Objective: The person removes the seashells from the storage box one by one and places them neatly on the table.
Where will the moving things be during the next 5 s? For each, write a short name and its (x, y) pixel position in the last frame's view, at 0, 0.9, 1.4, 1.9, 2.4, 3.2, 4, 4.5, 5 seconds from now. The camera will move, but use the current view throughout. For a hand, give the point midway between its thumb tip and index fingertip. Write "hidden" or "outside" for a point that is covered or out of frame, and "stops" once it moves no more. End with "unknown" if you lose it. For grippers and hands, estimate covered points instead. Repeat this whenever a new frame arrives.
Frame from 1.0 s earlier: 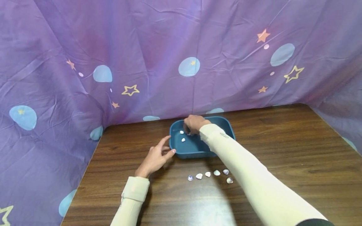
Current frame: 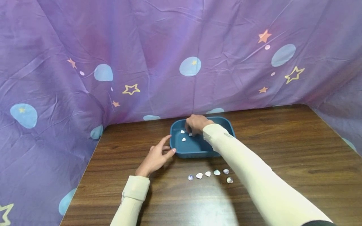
white and purple seashell: (191, 134) (194, 137) (196, 141) (198, 145) (202, 151) (207, 161) (213, 175) (217, 179) (219, 181)
right hand: (197, 135) (201, 137) (203, 142) (204, 146) (208, 151) (213, 162) (220, 175) (221, 180) (224, 181)

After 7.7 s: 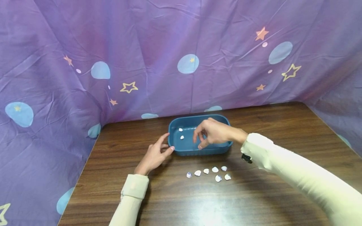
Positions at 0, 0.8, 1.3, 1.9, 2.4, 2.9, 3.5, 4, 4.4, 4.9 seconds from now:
right hand: (202, 145) (196, 132) (195, 134) (193, 132) (190, 134) (189, 135) stops

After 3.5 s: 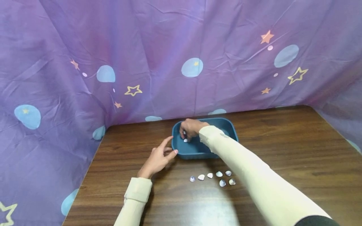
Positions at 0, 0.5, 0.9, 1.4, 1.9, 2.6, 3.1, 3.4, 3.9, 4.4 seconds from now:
small white seashell: (186, 141) (185, 141) (186, 141) (187, 139) (189, 139) (194, 143) (199, 145) (200, 150) (204, 154) (208, 164)
right hand: (191, 140) (191, 142) (192, 142) (194, 140) (196, 140) (200, 144) (205, 147) (205, 151) (209, 156) (213, 166)

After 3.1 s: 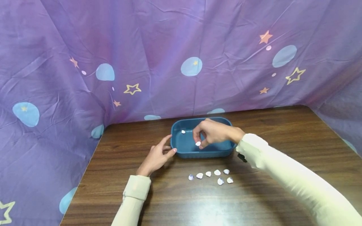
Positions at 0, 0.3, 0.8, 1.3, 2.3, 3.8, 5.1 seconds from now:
small white seashell: (198, 144) (199, 149) (203, 152) (207, 163) (211, 181) stops
right hand: (204, 146) (204, 150) (208, 155) (211, 164) (217, 182) (205, 160) (198, 128)

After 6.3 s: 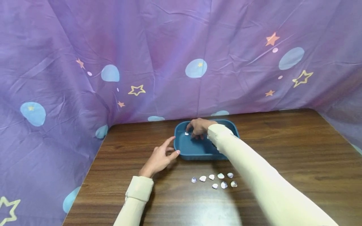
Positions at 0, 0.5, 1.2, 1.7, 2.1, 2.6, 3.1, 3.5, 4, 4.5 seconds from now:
small white seashell: (187, 134) (187, 134) (189, 136) (189, 136) (190, 138) (190, 138) (190, 138) (191, 136) (190, 137) (192, 142)
right hand: (194, 134) (194, 137) (194, 136) (195, 139) (195, 138) (195, 140) (196, 140) (196, 137) (196, 138) (198, 143)

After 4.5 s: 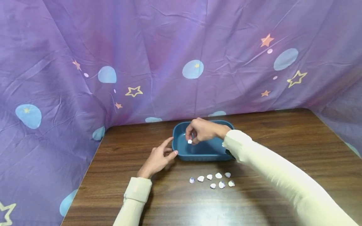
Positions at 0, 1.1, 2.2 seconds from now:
small white seashell: (189, 142) (198, 165) hidden
right hand: (196, 143) (203, 166) unknown

